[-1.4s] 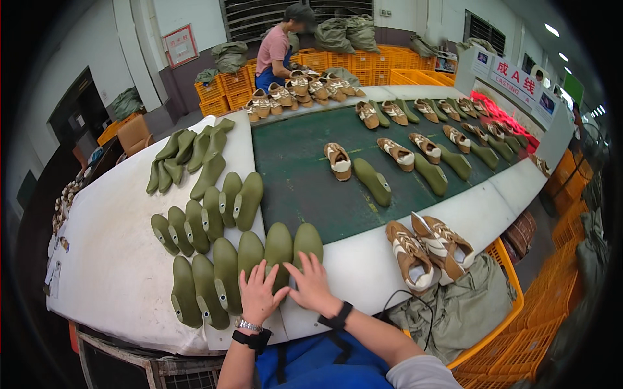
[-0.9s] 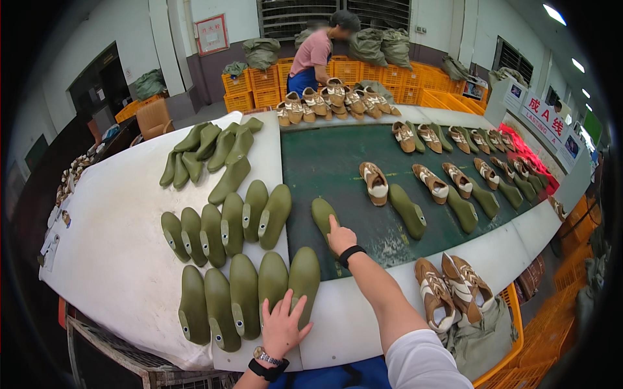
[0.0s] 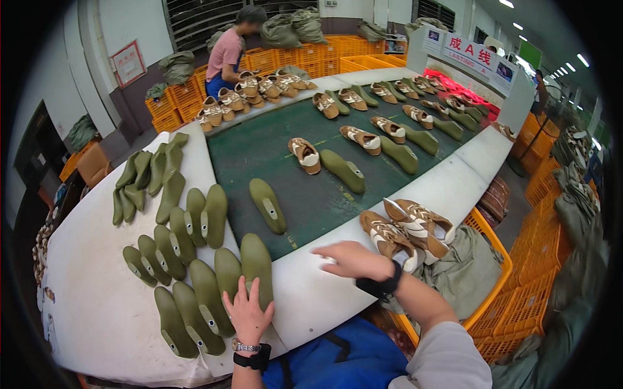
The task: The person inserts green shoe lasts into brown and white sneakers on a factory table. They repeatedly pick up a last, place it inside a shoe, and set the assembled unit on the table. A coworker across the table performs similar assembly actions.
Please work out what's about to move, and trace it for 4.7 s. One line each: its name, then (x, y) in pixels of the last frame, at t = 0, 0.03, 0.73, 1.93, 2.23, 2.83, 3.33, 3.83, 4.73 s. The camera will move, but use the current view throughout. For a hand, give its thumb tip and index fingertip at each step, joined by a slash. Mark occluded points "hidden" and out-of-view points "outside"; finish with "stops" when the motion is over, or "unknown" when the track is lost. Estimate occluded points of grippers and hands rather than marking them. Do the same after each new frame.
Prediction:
brown and white sneaker: (387, 238) (387, 238) (272, 211) (241, 182) stops
brown and white sneaker: (411, 229) (411, 229) (411, 229) (411, 229) (369, 261) (290, 291) (293, 285) (285, 288) (285, 288)
brown and white sneaker: (430, 220) (430, 220) (430, 220) (421, 222) (387, 233) (326, 273) (328, 278) (323, 277) (323, 284)
left hand: (271, 305)/(256, 281) (271, 305)/(256, 281) (277, 305)/(263, 282) (268, 304)/(255, 281) (269, 303)/(254, 280) (311, 323)/(297, 299) (291, 311)/(278, 294) (338, 288)/(333, 280) (337, 294)/(336, 292)
right hand: (327, 266)/(318, 251) (343, 272)/(335, 256) (283, 230)/(281, 216) (435, 218)/(442, 200) (398, 260)/(405, 236) (348, 304)/(351, 289) (344, 281)/(341, 265) (342, 282)/(341, 277) (343, 282)/(341, 274)

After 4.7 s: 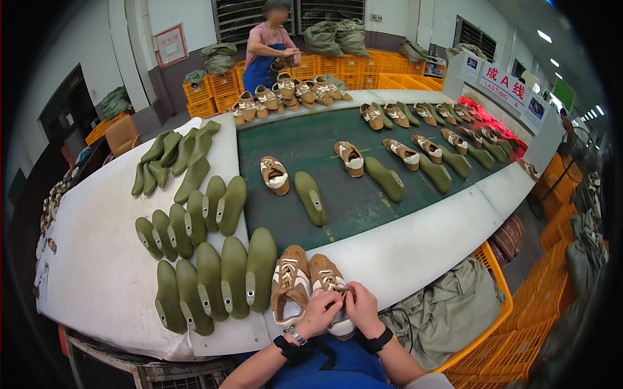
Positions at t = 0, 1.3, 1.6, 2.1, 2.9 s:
brown and white sneaker: (330, 289) (282, 309) stops
stack of brown and white sneakers: hidden (187, 209) (198, 226) (252, 197) (398, 269)
left hand: (341, 303)/(341, 301) (153, 211)/(159, 216) (183, 221)/(193, 230) (218, 214)/(224, 206) (379, 277)/(369, 259)
right hand: (349, 292)/(349, 284) (229, 156)/(233, 153) (189, 189)/(197, 193) (296, 165)/(289, 167) (430, 263)/(428, 254)

